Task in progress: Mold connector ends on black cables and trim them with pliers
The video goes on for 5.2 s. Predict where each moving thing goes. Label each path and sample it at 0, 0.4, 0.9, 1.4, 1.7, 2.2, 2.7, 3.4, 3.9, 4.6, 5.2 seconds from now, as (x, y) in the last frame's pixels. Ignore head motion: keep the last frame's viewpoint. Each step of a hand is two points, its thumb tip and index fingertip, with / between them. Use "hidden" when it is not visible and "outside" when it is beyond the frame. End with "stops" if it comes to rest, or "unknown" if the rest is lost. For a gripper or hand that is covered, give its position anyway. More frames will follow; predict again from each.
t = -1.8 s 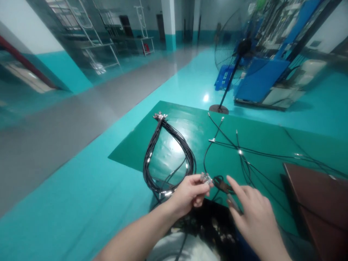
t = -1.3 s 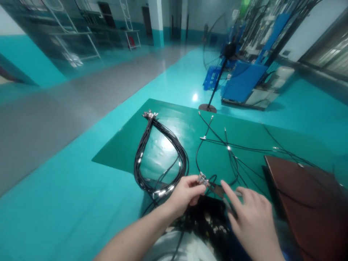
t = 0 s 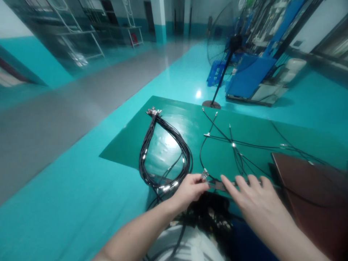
pliers: (221, 186) (220, 185) (218, 188) (221, 189) (218, 189) (215, 198) (211, 206) (215, 209) (217, 194) (216, 191) (220, 200)
small bunch of black cables with metal connectors: (204, 177) (204, 178) (202, 177) (205, 180) (203, 180) (203, 184) (197, 189) (197, 191) (202, 180) stops
left hand: (212, 185)/(207, 187) (212, 185)/(207, 187) (209, 185)/(204, 185) (209, 189)/(210, 192) (207, 187)/(209, 192) (207, 189)/(203, 192) (202, 196)/(198, 196) (202, 198)/(200, 200) (211, 184)/(208, 190) (210, 183)/(205, 186) (210, 186)/(205, 188)
right hand: (243, 192)/(222, 176) (238, 190)/(221, 176) (238, 195)/(221, 182) (238, 196)/(223, 180) (238, 198)/(222, 181) (226, 207)/(216, 191) (219, 216)/(210, 207) (223, 224)/(216, 224) (226, 207)/(220, 186) (230, 204)/(220, 185) (225, 214)/(217, 212)

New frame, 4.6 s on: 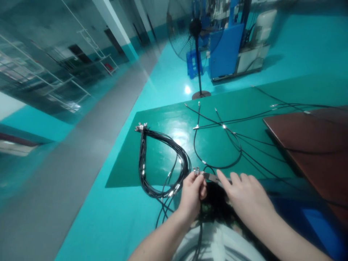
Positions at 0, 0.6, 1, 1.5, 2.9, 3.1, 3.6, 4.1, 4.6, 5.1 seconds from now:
pliers: (216, 179) (221, 187) (217, 179) (214, 182) (214, 180) (215, 182) (215, 155) (210, 162) (207, 156) (241, 173)
small bunch of black cables with metal connectors: (197, 173) (199, 174) (200, 173) (196, 173) (197, 175) (197, 175) (195, 170) (191, 169) (192, 171) (187, 162)
left hand: (205, 174)/(203, 179) (207, 177)/(204, 180) (206, 175)/(204, 181) (202, 176)/(199, 180) (205, 179)/(202, 186) (204, 179)/(201, 185) (202, 170)/(204, 174) (197, 171)/(200, 173) (199, 176)/(194, 177) (194, 167)/(188, 169)
right hand: (233, 187)/(218, 171) (229, 199)/(222, 199) (231, 186)/(219, 171) (230, 188)/(217, 177) (230, 182)/(216, 173) (229, 185)/(218, 179) (224, 162)/(218, 158) (211, 168)/(209, 167) (205, 162)/(204, 159) (230, 171)/(231, 154)

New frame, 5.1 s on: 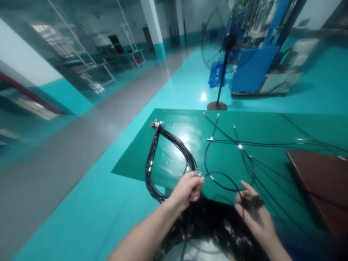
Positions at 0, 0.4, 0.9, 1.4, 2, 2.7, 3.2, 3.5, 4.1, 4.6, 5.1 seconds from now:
pliers: (253, 204) (218, 180) (210, 181) (208, 184) (215, 193) (213, 190) (213, 192) (219, 195) (219, 192) (221, 197) (232, 178)
small bunch of black cables with metal connectors: (198, 174) (196, 174) (190, 173) (190, 175) (191, 178) (194, 181) (193, 178) (194, 180) (197, 182) (198, 184) (201, 184)
left hand: (205, 182)/(198, 182) (203, 178)/(196, 179) (198, 178)/(192, 179) (194, 180)/(193, 182) (198, 185)/(194, 186) (202, 183)/(196, 187) (200, 181)/(195, 184) (202, 186)/(198, 187) (205, 187)/(200, 188) (204, 192)/(200, 192) (208, 193)/(203, 194)
right hand: (241, 197)/(245, 179) (230, 195)/(220, 169) (224, 193)/(214, 171) (222, 190)/(213, 177) (223, 199)/(218, 200) (226, 203)/(217, 180) (223, 200)/(216, 188) (224, 206)/(223, 214) (231, 200)/(222, 179) (234, 203)/(224, 188) (240, 187)/(237, 181)

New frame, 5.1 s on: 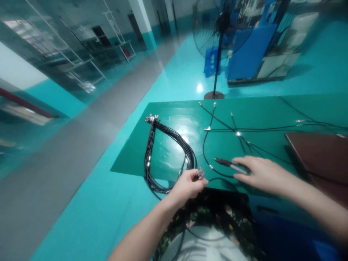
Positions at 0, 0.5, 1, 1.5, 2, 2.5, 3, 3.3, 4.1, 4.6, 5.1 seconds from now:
pliers: (231, 165) (221, 177) (220, 178) (221, 184) (228, 191) (229, 195) (228, 201) (227, 203) (225, 200) (228, 201) (229, 199)
small bunch of black cables with metal connectors: (200, 174) (198, 171) (199, 170) (198, 175) (202, 181) (203, 183) (205, 195) (202, 197) (200, 192) (202, 188) (204, 187)
left hand: (207, 182)/(203, 183) (206, 175)/(200, 178) (206, 174)/(202, 177) (205, 180)/(200, 182) (205, 191)/(203, 191) (205, 193)/(204, 194) (202, 200)/(202, 204) (204, 202)/(203, 205) (205, 202)/(199, 200) (208, 199)/(202, 198) (210, 197)/(204, 195)
right hand: (239, 173)/(236, 168) (235, 186)/(225, 168) (236, 184)/(226, 168) (235, 186)/(225, 174) (243, 199)/(249, 204) (242, 198)/(239, 198) (243, 206)/(241, 208) (243, 209)/(240, 210) (241, 210)/(231, 194) (241, 210)/(232, 194) (245, 207)/(235, 193)

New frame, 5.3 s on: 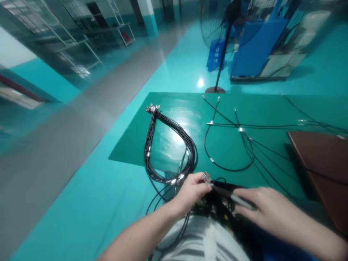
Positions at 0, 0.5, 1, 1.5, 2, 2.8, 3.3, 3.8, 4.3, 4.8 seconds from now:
pliers: (231, 196) (227, 189) (230, 190) (233, 192) (232, 196) (230, 194) (229, 191) (227, 183) (234, 159) (230, 165)
small bunch of black cables with metal connectors: (207, 179) (207, 176) (209, 178) (212, 180) (211, 180) (209, 179) (210, 179) (209, 172) (209, 156) (209, 157)
left hand: (211, 188)/(207, 187) (216, 184)/(208, 184) (218, 186)/(209, 186) (216, 187)/(211, 190) (215, 187)/(211, 189) (212, 187)/(209, 189) (213, 186)/(209, 189) (212, 176)/(209, 181) (217, 160)/(214, 161) (218, 160)/(214, 164)
right hand: (240, 202)/(237, 204) (245, 200)/(235, 181) (248, 199)/(238, 178) (260, 204)/(242, 184) (247, 209)/(240, 193) (244, 204)/(239, 191) (243, 202)/(240, 185) (243, 193)/(239, 186) (246, 170)/(242, 156) (246, 174)/(240, 160)

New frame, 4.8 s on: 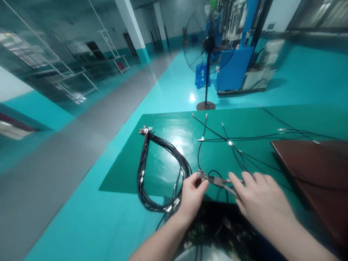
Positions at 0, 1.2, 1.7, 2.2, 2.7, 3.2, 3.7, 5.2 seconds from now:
pliers: (222, 183) (226, 195) (224, 192) (223, 193) (223, 197) (222, 197) (232, 179) (225, 195)
small bunch of black cables with metal connectors: (201, 176) (203, 181) (204, 183) (203, 186) (200, 184) (200, 184) (200, 184) (206, 191)
left hand: (209, 179)/(207, 184) (208, 186)/(205, 190) (208, 188)/(204, 193) (205, 191)/(203, 197) (206, 190)/(202, 195) (206, 191)/(201, 192) (208, 188)/(203, 192) (204, 193)/(203, 201)
right hand: (238, 190)/(231, 176) (235, 203)/(236, 208) (238, 199)/(231, 186) (238, 204)/(229, 186) (238, 202)/(233, 197) (237, 201)/(234, 199) (241, 188)/(239, 183) (244, 203)/(240, 202)

